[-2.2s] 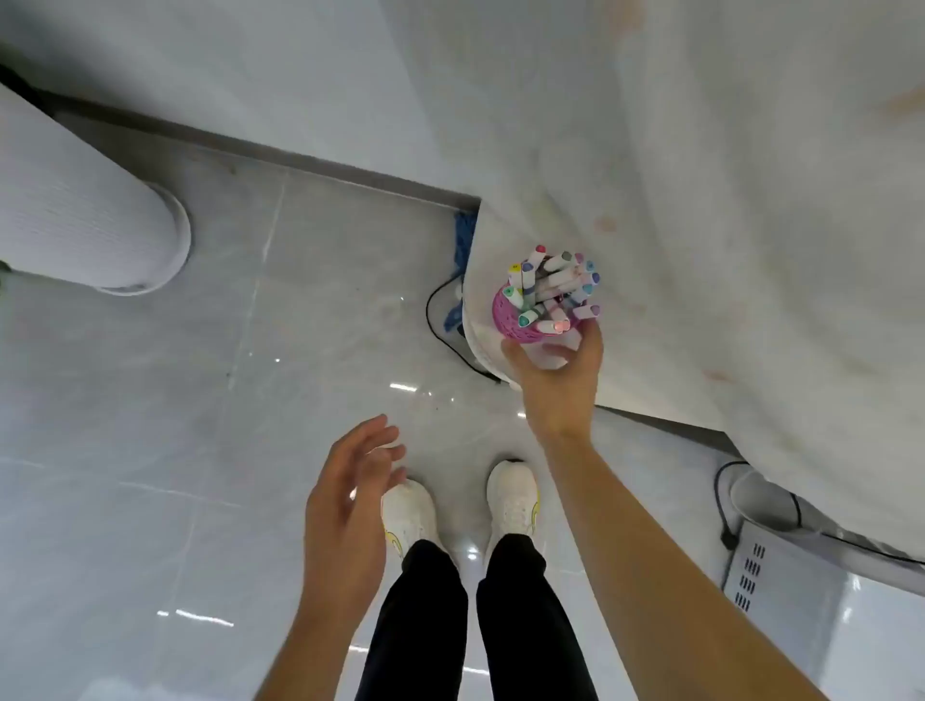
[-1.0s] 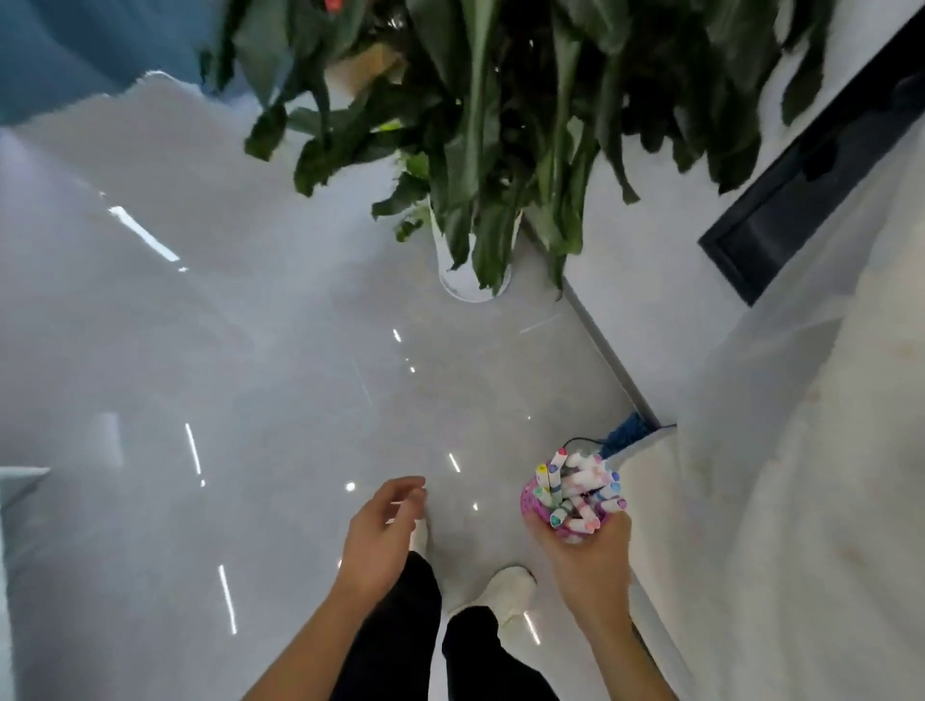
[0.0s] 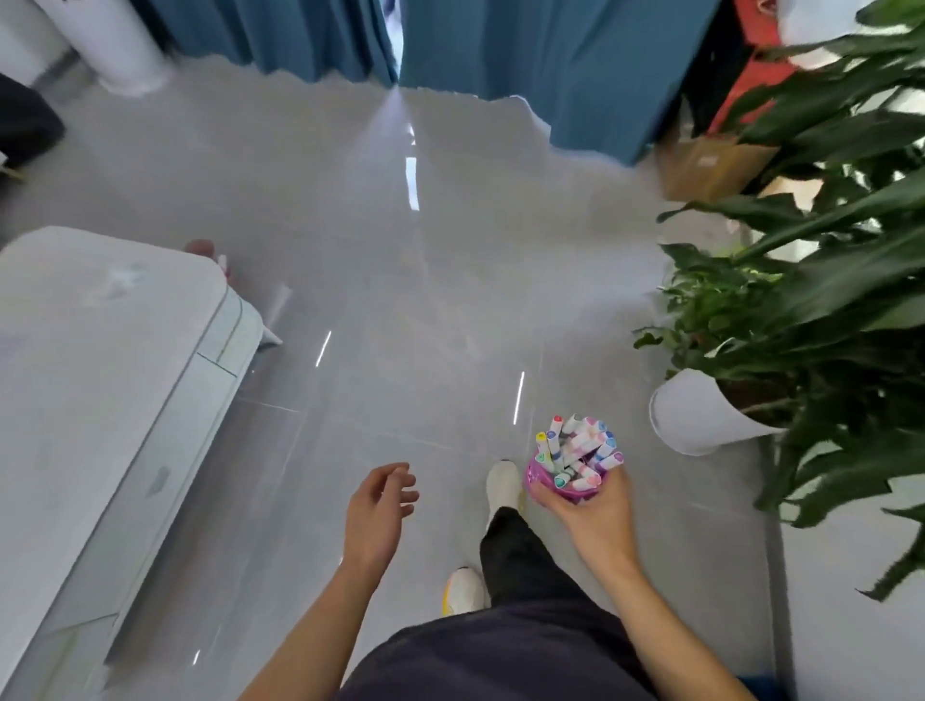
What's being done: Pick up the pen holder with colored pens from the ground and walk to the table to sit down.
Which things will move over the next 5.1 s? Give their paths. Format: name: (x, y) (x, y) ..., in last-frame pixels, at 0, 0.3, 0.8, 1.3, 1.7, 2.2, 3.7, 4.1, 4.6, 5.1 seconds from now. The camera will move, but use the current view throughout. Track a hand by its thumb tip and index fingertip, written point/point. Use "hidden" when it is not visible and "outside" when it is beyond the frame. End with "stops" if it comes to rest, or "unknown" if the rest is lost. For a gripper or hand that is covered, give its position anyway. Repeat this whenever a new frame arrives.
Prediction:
magenta openwork pen holder: (564, 476) (538, 358) (480, 234) (396, 137) (353, 90) (293, 35) outside outside outside outside
bunch of white colored pens: (578, 451) (547, 332) (483, 212) (398, 119) (352, 73) (288, 22) outside outside outside outside
left hand: (398, 476)/(413, 470) (395, 376)/(404, 373) (358, 270)/(365, 268) (289, 175)/(296, 174) (260, 123)/(267, 121) (222, 74)/(228, 72) outside outside outside outside
right hand: (533, 493)/(564, 457) (511, 372)/(537, 342) (457, 240)/(478, 224) (375, 145)/(393, 138) (334, 95)/(351, 92) (282, 46)/(289, 38) outside outside outside outside

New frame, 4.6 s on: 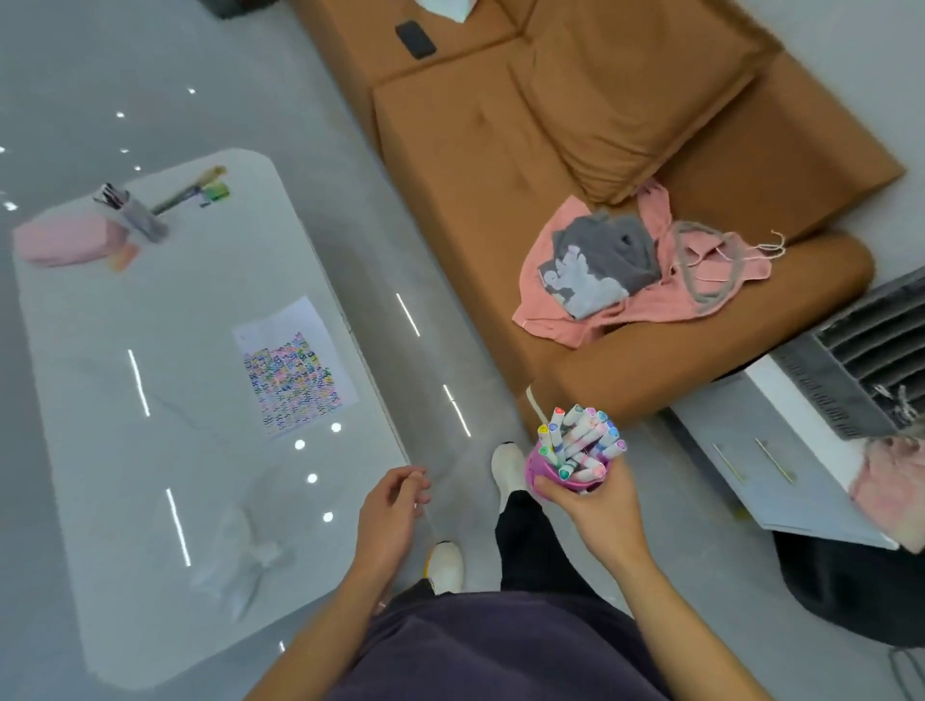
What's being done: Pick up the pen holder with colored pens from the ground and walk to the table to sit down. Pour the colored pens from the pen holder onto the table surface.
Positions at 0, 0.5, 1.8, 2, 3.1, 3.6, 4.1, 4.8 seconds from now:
magenta openwork pen holder: (565, 471) (521, 310) (277, 201) (277, 208) (352, 355) (367, 411) (354, 434) (344, 419)
bunch of white colored pens: (580, 442) (520, 293) (260, 202) (258, 212) (335, 367) (348, 421) (338, 447) (328, 432)
paper with colorful wavy lines: (295, 367) (295, 367) (295, 367) (295, 367) (295, 367) (295, 367) (297, 360) (292, 329)
left hand: (412, 475)/(427, 470) (399, 378)/(403, 373) (289, 297)/(284, 296) (308, 298)/(302, 299) (358, 344)/(343, 370) (367, 397)/(360, 423) (357, 420)/(350, 443) (348, 407)/(339, 429)
right hand: (539, 484)/(561, 447) (506, 337)/(508, 298) (296, 225)/(262, 212) (292, 229)/(261, 224) (367, 355)/(330, 366) (360, 361)/(338, 366) (343, 366)/(328, 369) (334, 339)/(320, 343)

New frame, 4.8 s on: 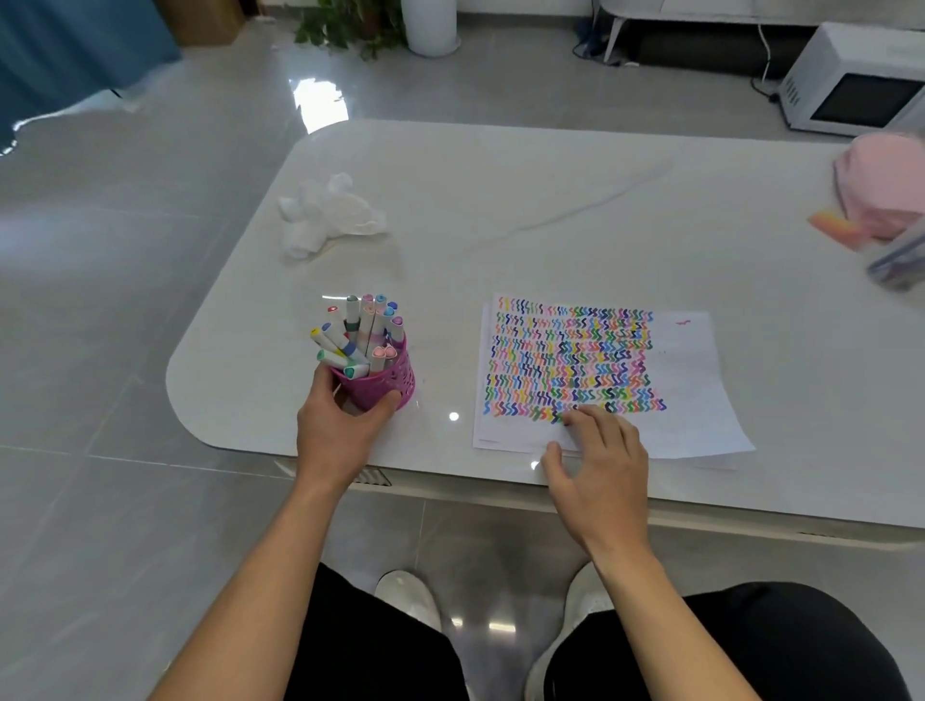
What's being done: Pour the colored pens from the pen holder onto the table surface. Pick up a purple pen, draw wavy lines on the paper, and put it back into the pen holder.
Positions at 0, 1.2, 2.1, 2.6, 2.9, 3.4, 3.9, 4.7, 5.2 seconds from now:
magenta openwork pen holder: (376, 376) (354, 402) (372, 376) (360, 343) (350, 326) stops
bunch of white colored pens: (361, 334) (348, 344) (381, 319) (473, 326) (442, 321) (436, 317) (444, 312) stops
white pen with purple band: hidden hidden hidden hidden hidden (432, 359) (455, 357) (455, 357) (476, 367)
paper with colorful wavy lines: (608, 379) (586, 363) (586, 363) (586, 363) (586, 363) (586, 363) (586, 363) (647, 391) (654, 394)
left hand: (398, 396)/(363, 358) (390, 400)/(363, 362) (406, 394)/(355, 342) (390, 375)/(342, 329) (383, 357)/(325, 316) (384, 350)/(325, 312) (375, 372)/(309, 345) (446, 381)/(447, 348) (465, 376)/(465, 365)
right hand: (555, 446)/(564, 421) (309, 349)/(343, 306) (382, 261)/(388, 257) (502, 269)/(498, 278) (478, 268)/(473, 283) (469, 282)/(466, 286) (487, 282)/(490, 268) (576, 429)/(571, 412) (575, 414)/(573, 394)

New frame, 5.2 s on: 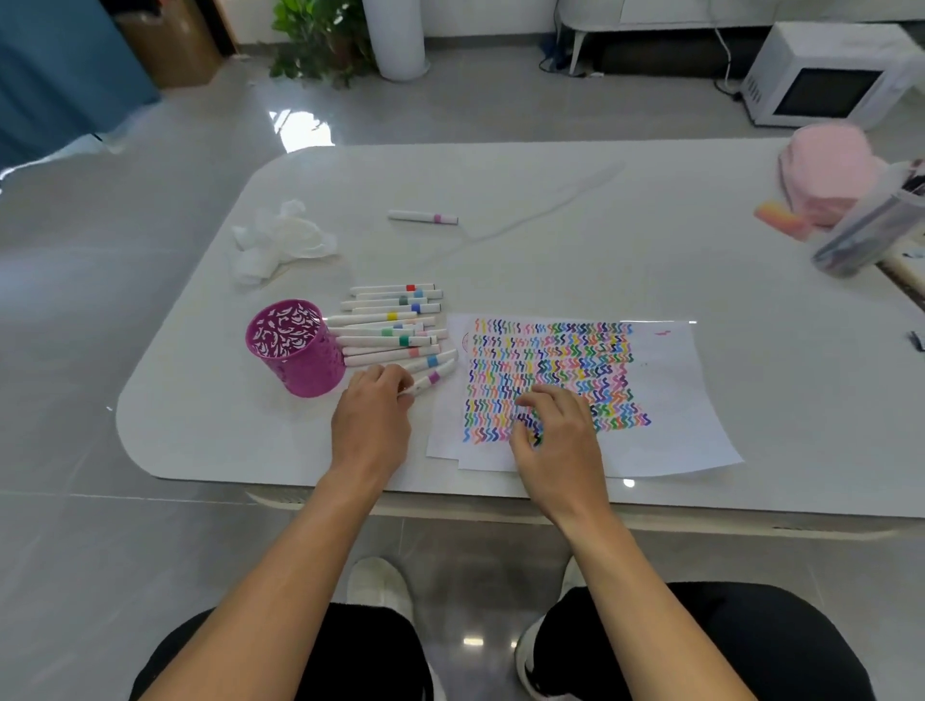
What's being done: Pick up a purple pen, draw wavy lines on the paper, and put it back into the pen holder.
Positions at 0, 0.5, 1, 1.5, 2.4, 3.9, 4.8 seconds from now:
white pen with purple band: (426, 380) (519, 388) (552, 448) (565, 453) (597, 433) (608, 469) (603, 417)
left hand: (407, 391)/(408, 380) (514, 429)/(521, 412) (536, 439)/(543, 437) (521, 443)/(532, 435) (525, 461)/(526, 444) (528, 460)/(522, 449) (523, 428)/(524, 421)
right hand: (516, 422)/(515, 401) (509, 385)/(507, 404) (535, 448)/(544, 454) (540, 438)/(572, 471) (579, 433)/(582, 411) (567, 448)/(591, 454) (574, 407)/(572, 405)

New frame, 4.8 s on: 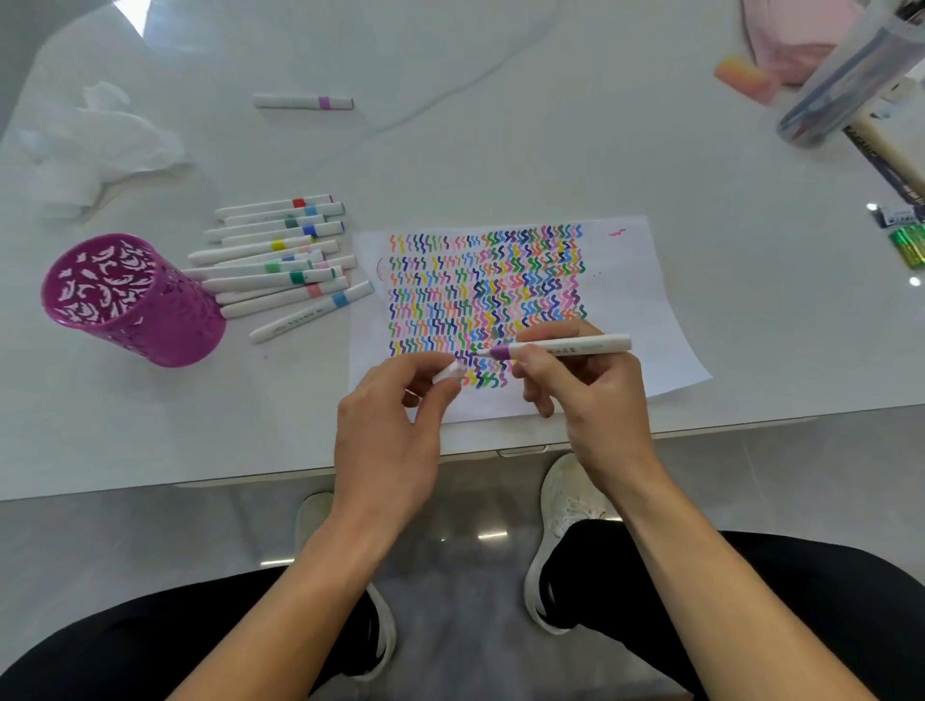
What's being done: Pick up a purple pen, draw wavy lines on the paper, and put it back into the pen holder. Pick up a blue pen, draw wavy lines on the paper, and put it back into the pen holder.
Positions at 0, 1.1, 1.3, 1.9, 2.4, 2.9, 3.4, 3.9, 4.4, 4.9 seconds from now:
white pen with purple band: (556, 348) (475, 351) (452, 343) (72, 270) (85, 297) (116, 306) stops
white pen with light blue band: (311, 312) (311, 312) (311, 312) (311, 312) (311, 312) (311, 312) (330, 303) (371, 311) (476, 357) (534, 377)
left hand: (459, 376)/(460, 367) (405, 376)/(420, 361) (392, 354)/(402, 347) (18, 268)/outside (82, 296)/(55, 259) (253, 309)/(245, 277) (321, 312)/(316, 286) (361, 321)/(358, 304) (468, 350)/(476, 332) (501, 361)/(507, 361)
right hand: (520, 342)/(517, 342) (455, 347)/(438, 358) (437, 333)/(421, 347) (399, 367)/(397, 371) (390, 379)/(386, 380) (415, 366)/(411, 372) (480, 348)/(477, 351) (484, 344)/(484, 350) (486, 344)/(468, 328) (525, 378)/(522, 374)

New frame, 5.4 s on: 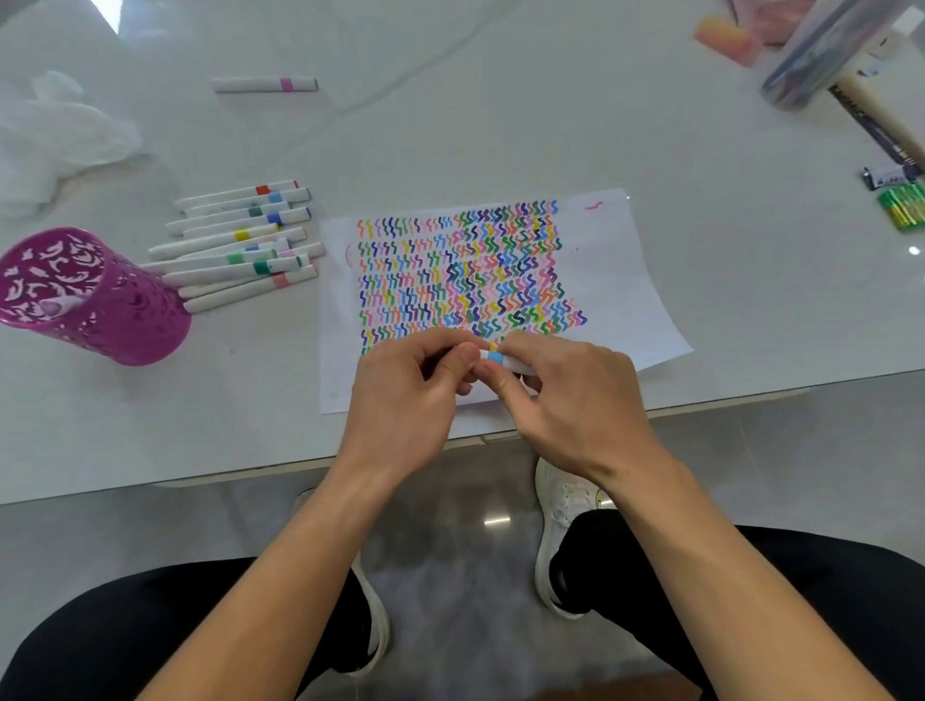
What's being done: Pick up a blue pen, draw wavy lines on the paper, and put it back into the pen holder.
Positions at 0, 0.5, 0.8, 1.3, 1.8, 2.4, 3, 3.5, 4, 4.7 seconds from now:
white pen with light blue band: (509, 363) (525, 334) (523, 335) (542, 363) (548, 372) (551, 375) (534, 340) (498, 353) (479, 348) (52, 244)
left hand: (464, 346)/(485, 345) (442, 334)/(455, 331) (453, 351)/(449, 348) (454, 363)/(451, 355) (452, 365)/(447, 357) (449, 363)/(445, 361) (420, 340)/(426, 331) (410, 362)/(434, 354) (405, 364)/(418, 359) (52, 258)/(34, 225)
right hand: (479, 358)/(510, 377) (531, 326)/(526, 307) (539, 333)/(495, 323) (502, 349)/(504, 339) (503, 359)/(514, 365) (504, 368)/(519, 375) (486, 328)/(496, 330) (458, 349)/(470, 357) (430, 349)/(450, 356) (477, 306)/(470, 312)

